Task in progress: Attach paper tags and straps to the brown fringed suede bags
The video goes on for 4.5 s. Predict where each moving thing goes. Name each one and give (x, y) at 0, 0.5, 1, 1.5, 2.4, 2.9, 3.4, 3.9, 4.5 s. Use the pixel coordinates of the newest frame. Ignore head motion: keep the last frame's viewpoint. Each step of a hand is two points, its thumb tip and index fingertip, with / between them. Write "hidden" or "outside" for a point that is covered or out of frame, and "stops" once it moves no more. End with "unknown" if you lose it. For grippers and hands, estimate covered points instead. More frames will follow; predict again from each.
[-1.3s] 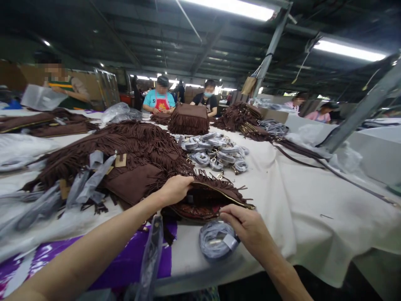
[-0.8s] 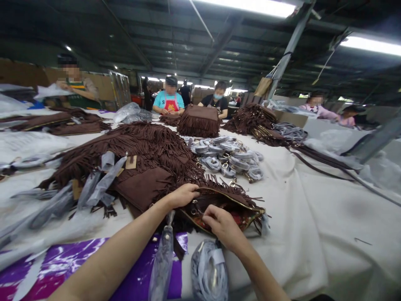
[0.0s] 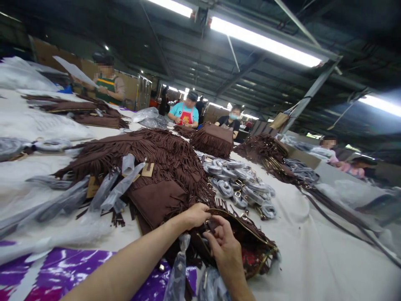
brown fringed suede bag: (237, 241) (235, 239) (254, 242) (237, 233) (237, 229) (239, 230) stops
left hand: (210, 217)/(211, 221) (208, 217)/(210, 221) (231, 228)/(234, 227) (240, 250)/(235, 252) (234, 240)/(232, 244) (232, 240)/(230, 245) (232, 238)/(230, 245) (229, 237)/(226, 245) (228, 243)/(224, 251)
right hand: (207, 230)/(211, 220) (208, 228)/(207, 236) (233, 224)/(230, 227) (245, 213)/(236, 206) (251, 231)/(250, 230) (242, 236)/(237, 238) (239, 234)/(235, 237) (237, 237)/(233, 242) (236, 244)/(231, 248)

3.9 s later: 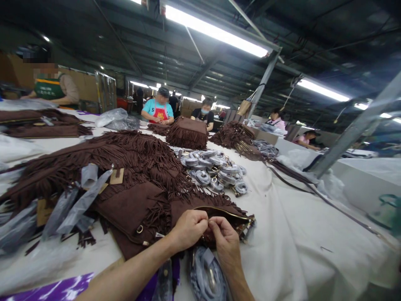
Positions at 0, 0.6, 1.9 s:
brown fringed suede bag: (212, 216) (212, 218) (206, 238)
left hand: (204, 224)/(203, 231) (205, 229)/(203, 238) (148, 229)/(154, 234)
right hand: (211, 221)/(209, 227) (211, 228)/(208, 233) (218, 281)/(211, 266)

